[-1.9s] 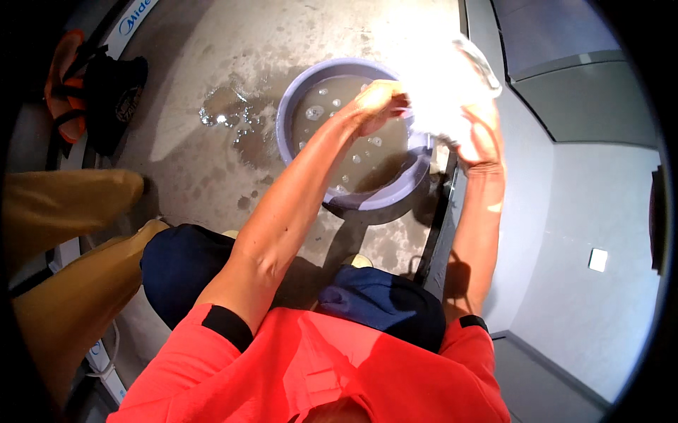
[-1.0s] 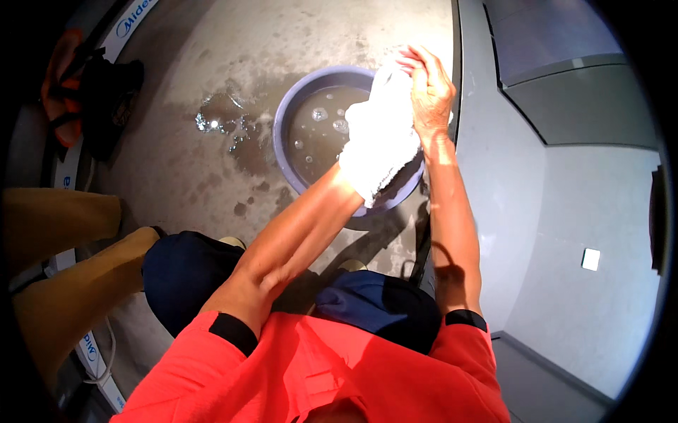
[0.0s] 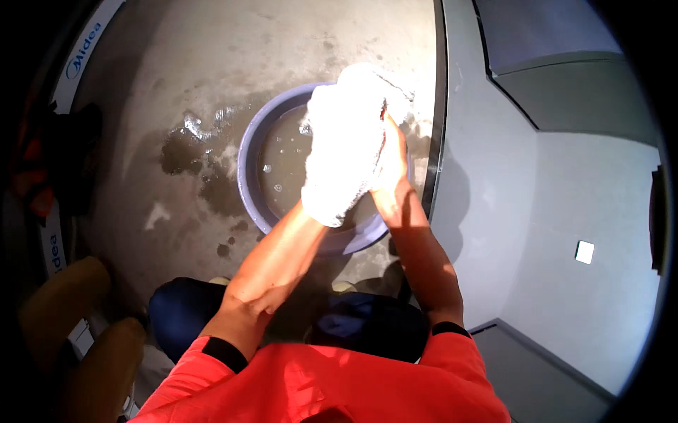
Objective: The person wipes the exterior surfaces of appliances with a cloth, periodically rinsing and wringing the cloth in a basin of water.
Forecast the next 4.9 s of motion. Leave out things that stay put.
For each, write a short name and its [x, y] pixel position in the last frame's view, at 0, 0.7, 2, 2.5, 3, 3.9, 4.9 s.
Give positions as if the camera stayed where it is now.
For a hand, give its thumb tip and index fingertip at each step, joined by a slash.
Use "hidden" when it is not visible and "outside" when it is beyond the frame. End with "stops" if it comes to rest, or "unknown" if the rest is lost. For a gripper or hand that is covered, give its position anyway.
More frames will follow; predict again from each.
white cleaning cloth: [345, 143] [502, 250] hidden hidden [518, 1] [435, 75] [453, 92]
left hand: [368, 136]/[373, 122] [606, 212]/[593, 167] unknown
right hand: [383, 107]/[358, 98] [497, 149]/[457, 131] unknown

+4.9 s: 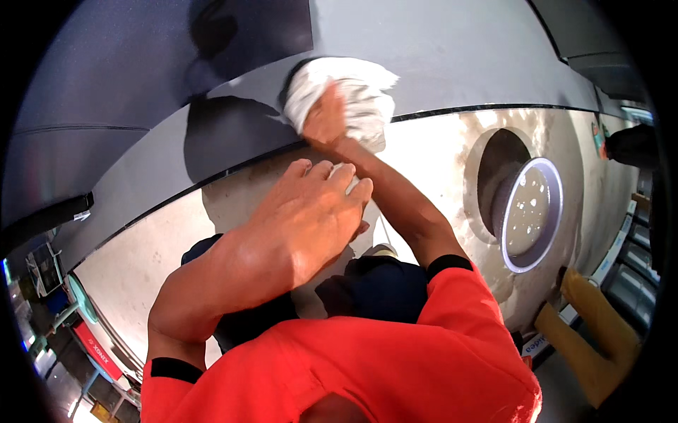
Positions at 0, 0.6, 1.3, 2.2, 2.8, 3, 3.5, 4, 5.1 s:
white cleaning cloth: [344, 95] [440, 59] [359, 39] [440, 54] [354, 61] [342, 72] [350, 69] [209, 121] [274, 114]
left hand: [365, 223]/[363, 183] [327, 126]/[301, 100] unknown
right hand: [314, 114]/[322, 98] [425, 50]/[446, 50] [368, 44]/[368, 27] [439, 58]/[442, 46] [327, 95]/[329, 69] [323, 109]/[319, 85] [315, 83]/[334, 64] [219, 122]/[211, 114] [256, 140]/[254, 120]

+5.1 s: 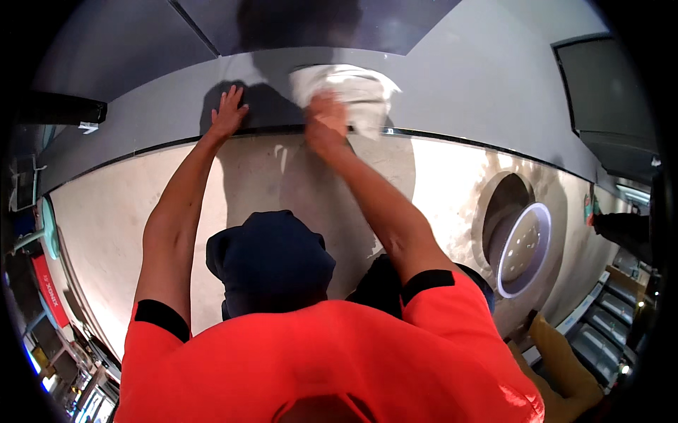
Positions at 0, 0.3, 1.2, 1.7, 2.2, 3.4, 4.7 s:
white cleaning cloth: [347, 97] [271, 98] [192, 86] [341, 84] [162, 109] [360, 66] [140, 127]
left hand: [251, 105]/[243, 84] [214, 99]/[227, 96] [204, 91]/[194, 93] [319, 105]/[317, 85] [166, 112]/[163, 109] [364, 66]/[358, 58] [168, 119]/[154, 115]
right hand: [322, 113]/[327, 94] [284, 72]/[276, 71] [379, 89]/[394, 78] [383, 91]/[399, 80] [385, 94]/[400, 81] [385, 94]/[401, 82] [391, 92]/[406, 81]

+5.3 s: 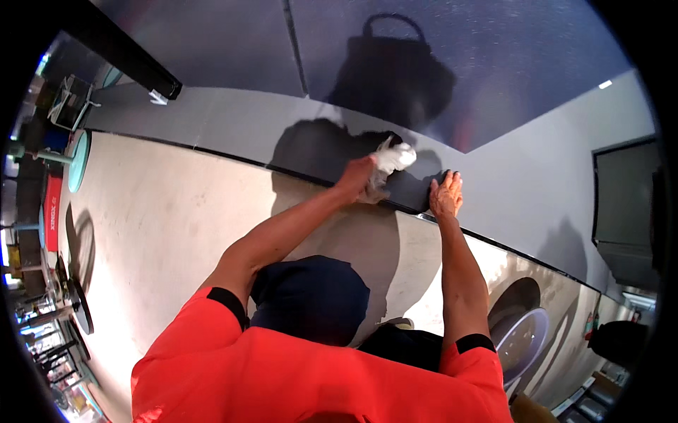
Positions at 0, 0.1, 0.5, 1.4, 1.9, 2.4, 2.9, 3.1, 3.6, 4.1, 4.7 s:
white cleaning cloth: [388, 164] [379, 159] [318, 69] [630, 298] hidden hidden hidden hidden hidden hidden hidden
left hand: [373, 156]/[377, 154] [354, 145]/[371, 146] [334, 64]/[341, 65] [645, 248]/[639, 268] unknown
right hand: [436, 183]/[453, 173] [437, 191]/[454, 177] [438, 185]/[443, 175] [529, 304]/[516, 298] unknown

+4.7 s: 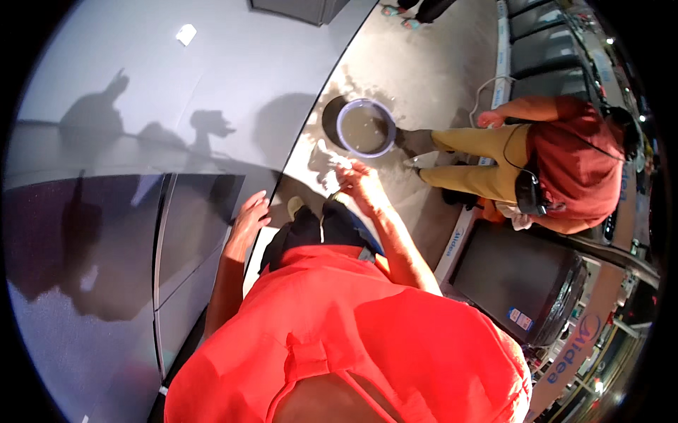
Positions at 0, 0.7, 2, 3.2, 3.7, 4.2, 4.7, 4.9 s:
white cleaning cloth: [326, 169] [385, 135] [487, 55] [523, 12] [532, 4] [532, 3] outside outside
left hand: [267, 200]/[266, 193] [247, 191]/[251, 194] [335, 17]/[332, 26] [518, 3]/[516, 10] [535, 3]/[532, 5] outside outside unknown
right hand: [343, 169]/[341, 169] [393, 136]/[388, 133] [500, 61]/[497, 57] [533, 15]/[530, 17] [537, 8]/[530, 6] [537, 5]/[533, 3] outside outside

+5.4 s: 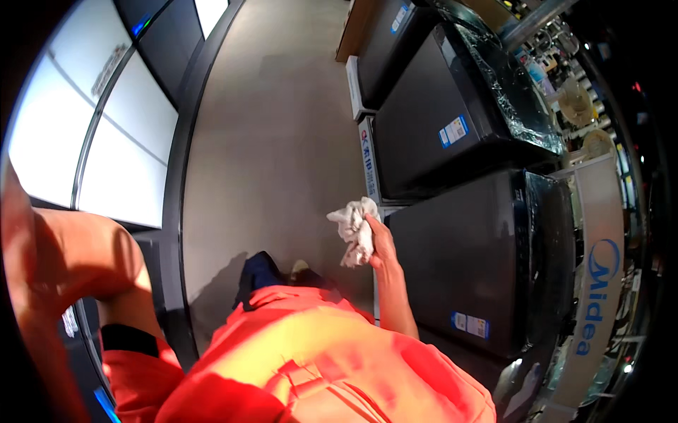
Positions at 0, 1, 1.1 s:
white cleaning cloth: [356, 229] [362, 39] [361, 35]
right hand: [368, 213]/[358, 213] [367, 34]/[362, 36] [364, 30]/[361, 32]

